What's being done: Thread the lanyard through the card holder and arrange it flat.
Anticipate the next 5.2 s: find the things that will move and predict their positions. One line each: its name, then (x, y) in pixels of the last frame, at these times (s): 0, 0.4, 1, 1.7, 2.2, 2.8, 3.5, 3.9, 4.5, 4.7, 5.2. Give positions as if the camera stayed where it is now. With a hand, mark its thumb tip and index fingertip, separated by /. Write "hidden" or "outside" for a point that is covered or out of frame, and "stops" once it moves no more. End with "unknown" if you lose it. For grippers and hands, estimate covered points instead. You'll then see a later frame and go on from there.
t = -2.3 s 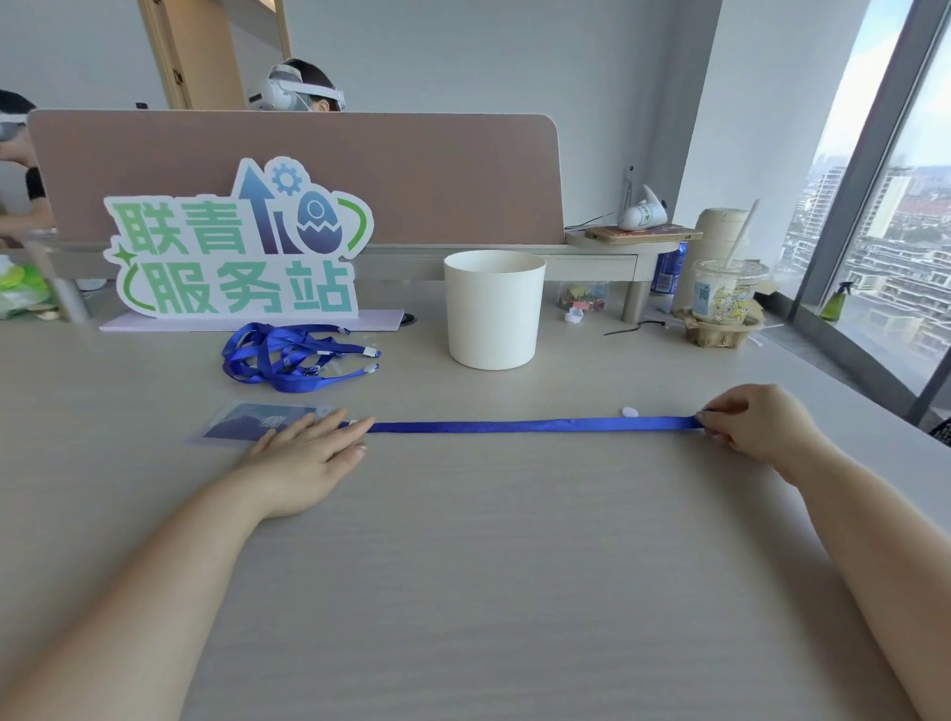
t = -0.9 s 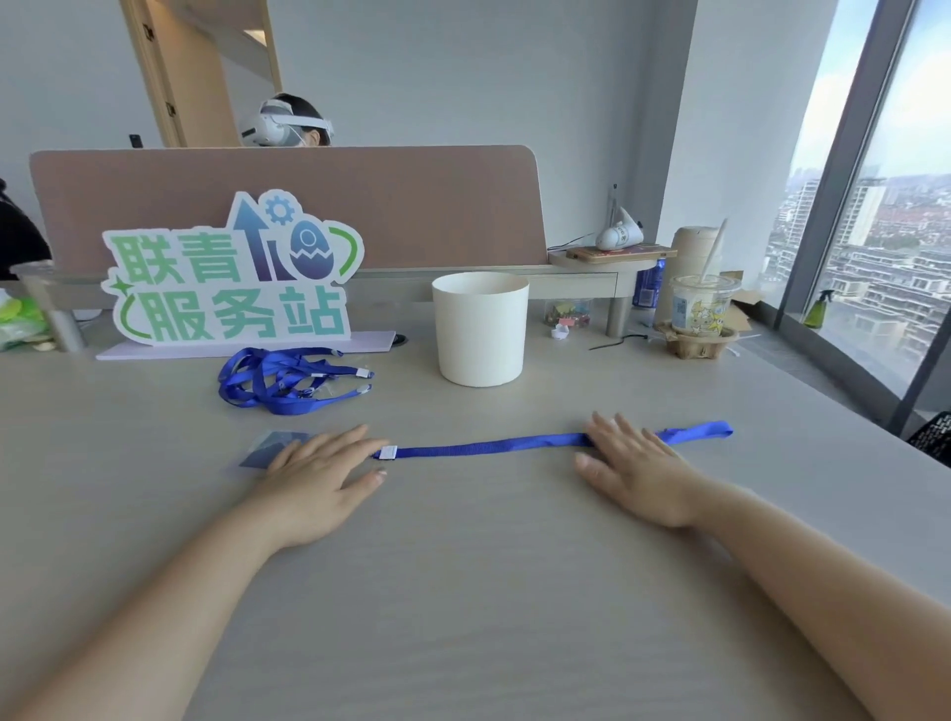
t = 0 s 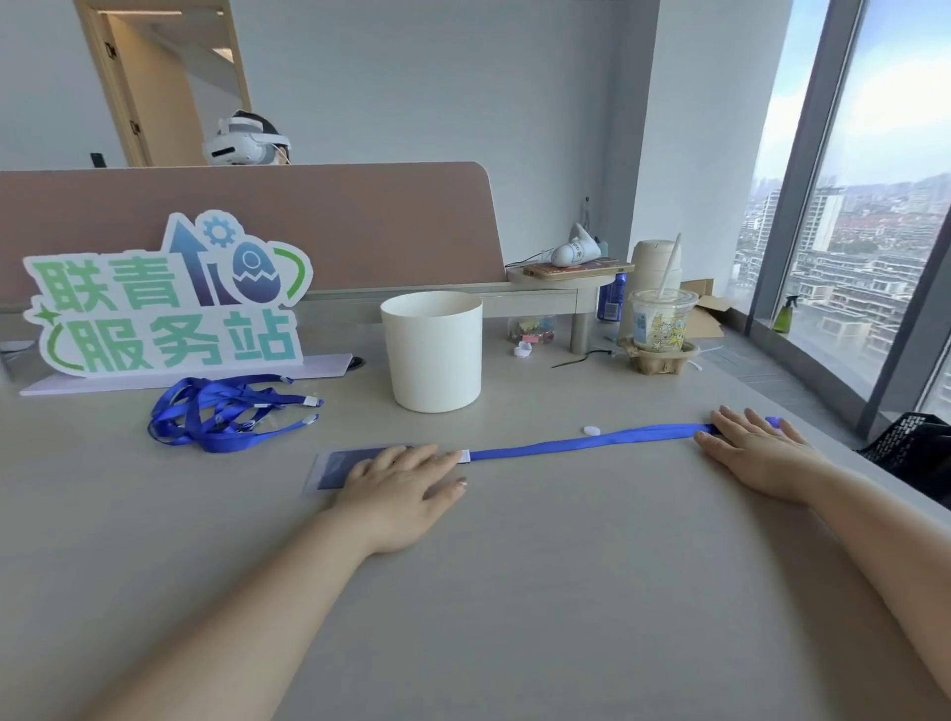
clear card holder with blue card: (345, 468) (410, 451) (454, 428) (455, 424) (445, 429) stops
blue lanyard: (624, 436) (625, 432) (657, 403) stops
blue lanyard: hidden hidden hidden hidden hidden outside outside outside outside (17, 501) (89, 495)
left hand: (462, 478)/(463, 444) (437, 480)/(422, 445) (475, 454)/(472, 428) (473, 448)/(468, 421) (415, 474)/(410, 433) outside outside outside outside outside outside/(43, 547)
right hand: (703, 433)/(714, 409) (639, 451)/(630, 424) (662, 415)/(662, 396) (665, 413)/(662, 395) (608, 434)/(611, 405) outside outside outside outside (6, 492)/(22, 507) (163, 524)/(190, 516)

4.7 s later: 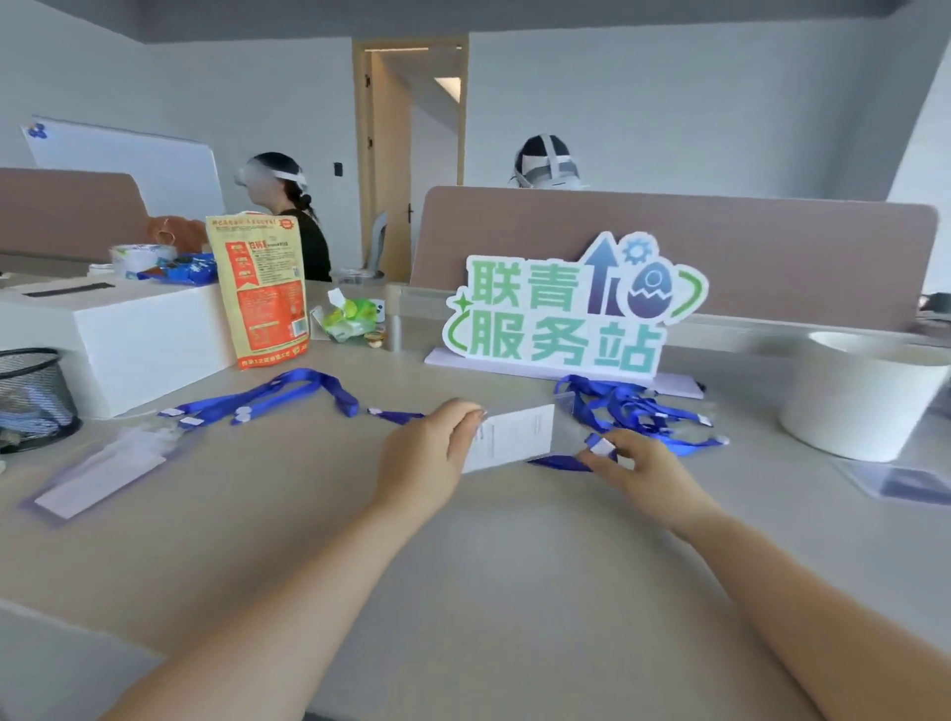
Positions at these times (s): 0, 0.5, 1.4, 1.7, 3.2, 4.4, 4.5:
clear card holder with white card: (505, 439) (681, 489) (654, 491) (651, 495) (676, 501) (695, 470) (705, 464)
blue lanyard: (542, 459) (582, 467) (574, 463) (571, 462) (556, 461) (648, 481) (650, 481)
left hand: (478, 414)/(481, 409) (610, 509)/(610, 508) (690, 503)/(692, 502) (685, 506)/(692, 505) (691, 483)/(697, 486) (667, 466)/(674, 462) (676, 455)/(677, 457)
right hand: (585, 455)/(599, 471) (706, 514)/(721, 513) (702, 504)/(712, 504) (702, 504)/(700, 504) (704, 497)/(706, 502) (723, 467)/(728, 481) (720, 466)/(722, 482)

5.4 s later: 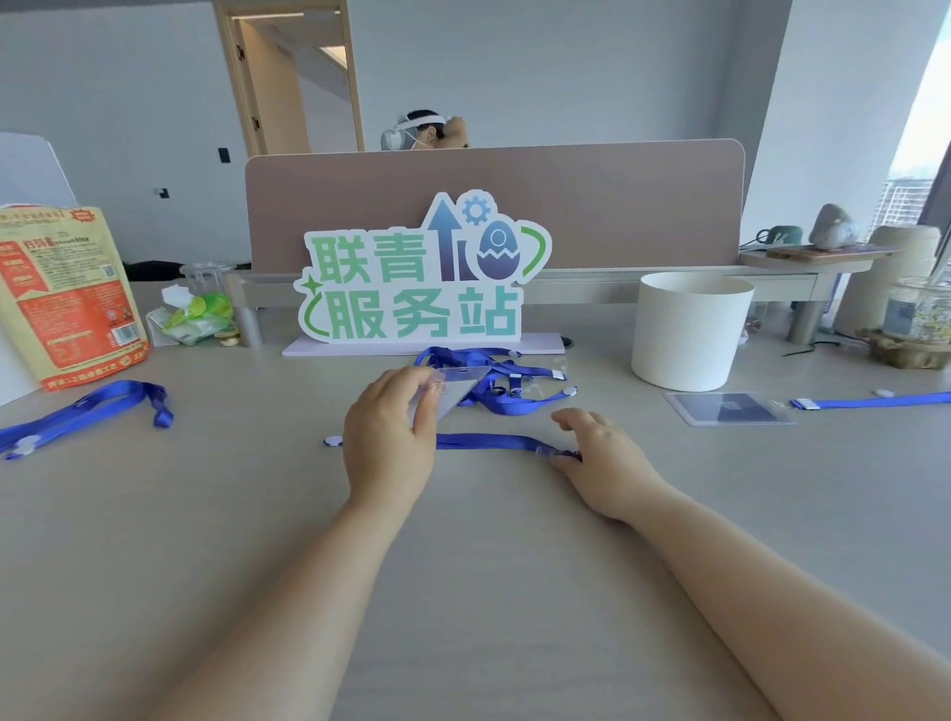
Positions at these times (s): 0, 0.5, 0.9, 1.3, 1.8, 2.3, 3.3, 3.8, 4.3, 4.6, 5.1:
clear card holder with white card: (443, 391) (459, 395) (466, 409) (464, 422) (498, 454) (554, 432) (508, 453) (509, 451) (506, 450) (509, 451) (497, 462)
blue lanyard: (478, 442) (585, 404) (599, 467) (556, 458) (602, 417) (686, 271) hidden hidden hidden hidden hidden
blue lanyard: hidden hidden hidden hidden hidden hidden (499, 365) (501, 370) (497, 369) (525, 344) (521, 413)
left hand: (430, 384)/(435, 380) (443, 393)/(457, 381) (471, 409)/(483, 392) (482, 419)/(493, 402) (530, 474)/(515, 438) (570, 455)/(554, 426) (529, 459)/(514, 401) (530, 453)/(510, 409) (540, 463)/(512, 402) (542, 464)/(512, 405) (533, 484)/(512, 429)
right hand: (550, 447)/(551, 412) (646, 363)/(647, 359) (574, 400)/(599, 374) (537, 457)/(548, 452) (593, 410)/(600, 421) (682, 266)/(683, 271) (563, 368)/(568, 350) (567, 359)/(563, 355) (568, 370)/(563, 372) (578, 267)/(581, 264) (568, 430)/(550, 431)

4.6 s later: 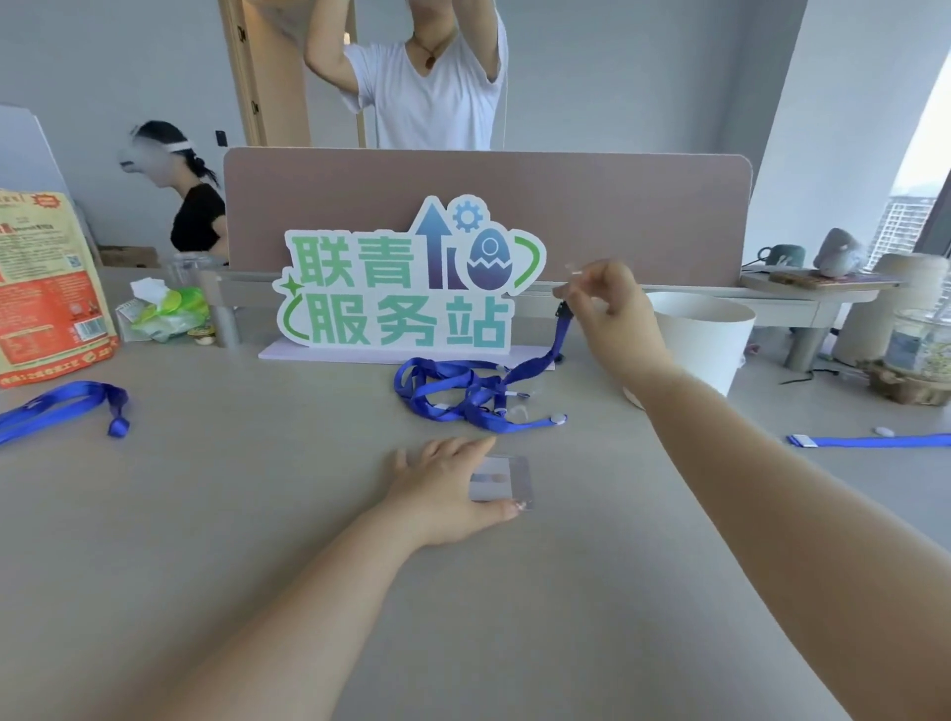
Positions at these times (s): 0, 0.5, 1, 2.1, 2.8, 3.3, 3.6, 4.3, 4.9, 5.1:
clear card holder with white card: (487, 482) (474, 493) (452, 498) (460, 515) (461, 513) (416, 506) (408, 499) (400, 512) (414, 527) (428, 539)
blue lanyard: (505, 379) (498, 454) (486, 454) (481, 459) (480, 459) (481, 463) (482, 464) (583, 521) (791, 628) (843, 648)
left hand: (522, 499)/(494, 430) (510, 522)/(493, 457) (481, 540)/(470, 453) (504, 546)/(486, 475) (500, 533)/(507, 496) (513, 515)/(515, 507) (512, 510)/(512, 519) (544, 567)/(532, 510) (596, 600)/(558, 524) (621, 637)/(560, 518)
right hand: (571, 289)/(574, 285) (552, 463)/(533, 462) (535, 486)/(527, 474) (525, 513)/(526, 507) (538, 509)/(529, 500) (544, 509)/(522, 511) (548, 517)/(523, 515) (600, 535)/(583, 532) (734, 588)/(707, 541) (758, 598)/(737, 537)

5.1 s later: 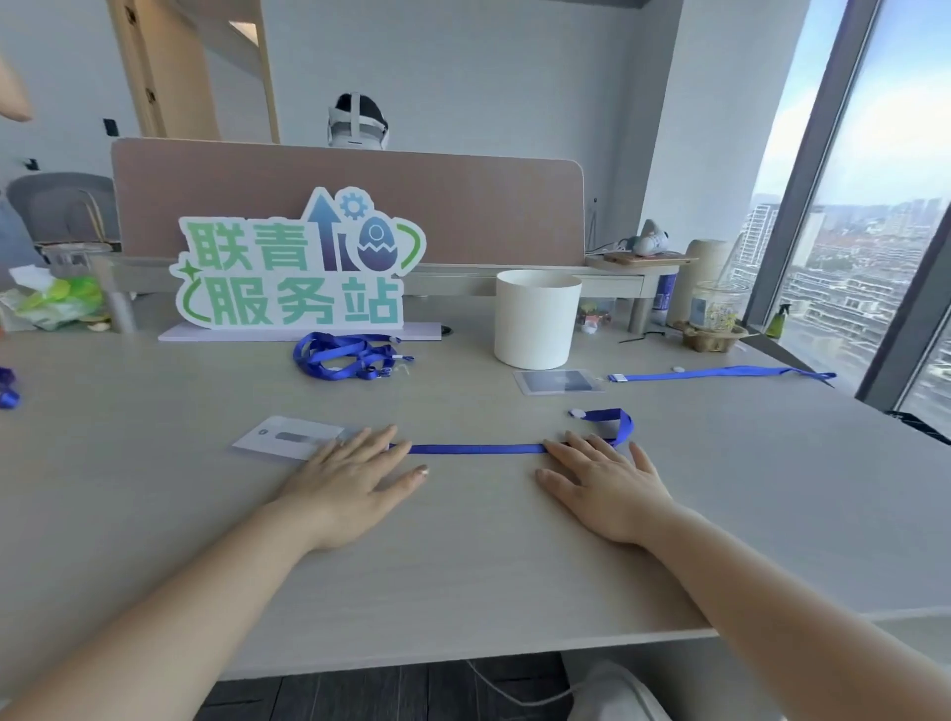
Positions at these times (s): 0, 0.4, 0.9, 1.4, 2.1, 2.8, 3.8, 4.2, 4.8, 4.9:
clear card holder with white card: (293, 439) (293, 437) (293, 437) (346, 440) (494, 438) (565, 414) (553, 411) stops
blue lanyard: (532, 447) (558, 449) (567, 444) (602, 433) (749, 424) (783, 393) (774, 396) (775, 396) hidden hidden
left hand: (420, 475)/(414, 433) (429, 479)/(412, 434) (439, 469)/(409, 419) (402, 460)/(397, 443) (532, 466)/(510, 439) (609, 438)/(587, 413) (596, 427)/(571, 412) (598, 432)/(562, 405) (69, 514)/(36, 485) outside
right hand: (542, 465)/(543, 435) (599, 462)/(606, 430) (610, 452)/(619, 423) (610, 444)/(603, 419) (660, 437)/(658, 417) (727, 408)/(717, 392) (726, 405)/(710, 394) (698, 409)/(691, 386) (264, 456)/(265, 423) (188, 464)/(195, 430)

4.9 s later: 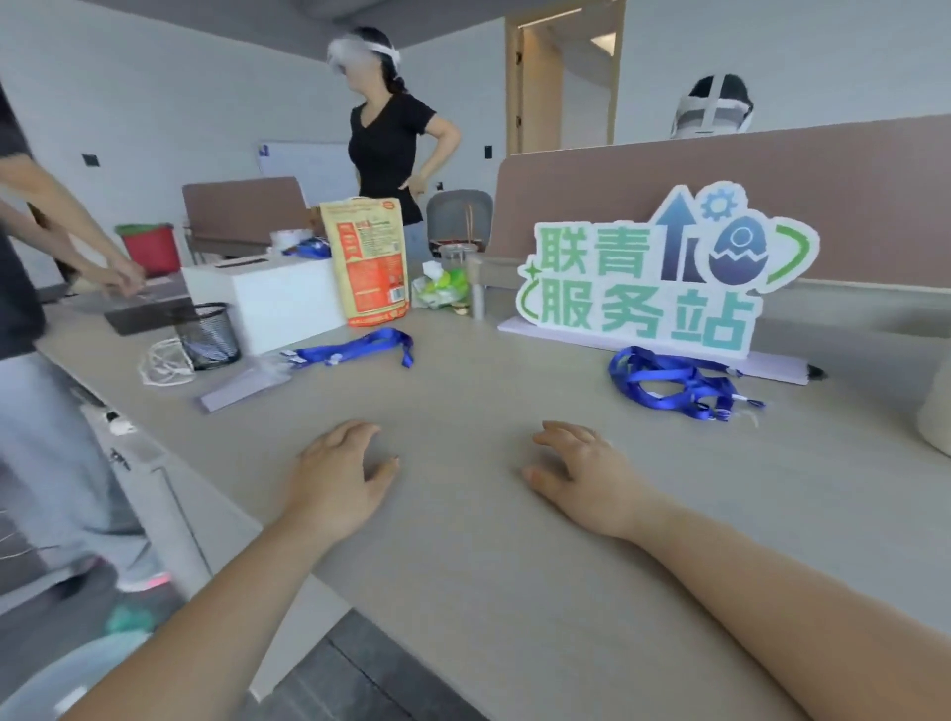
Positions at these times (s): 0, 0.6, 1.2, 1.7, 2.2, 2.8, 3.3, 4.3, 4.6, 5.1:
clear card holder with white card: (245, 387) (234, 382) (294, 404) (393, 430) (434, 418) (434, 422) (425, 420) (429, 422) (423, 423) (428, 402)
blue lanyard: (360, 348) (345, 339) (360, 345) (471, 386) (524, 390) (527, 394) (527, 395) (528, 394) (527, 393) (520, 395)
left hand: (393, 454)/(372, 425) (306, 406)/(285, 389) (324, 419)/(341, 399) (444, 439)/(446, 431) (494, 428)/(512, 419) (506, 421)/(507, 427) (506, 414)/(505, 423) (517, 436)/(523, 433) (514, 432)/(519, 430) (519, 420)/(528, 420)
right hand: (521, 467)/(528, 432) (424, 416)/(448, 387) (449, 419)/(454, 396) (502, 441)/(493, 441) (540, 442)/(534, 430) (538, 447)/(530, 438) (536, 447)/(528, 441) (526, 437)/(528, 434) (529, 438)/(526, 432) (533, 433)/(523, 438)

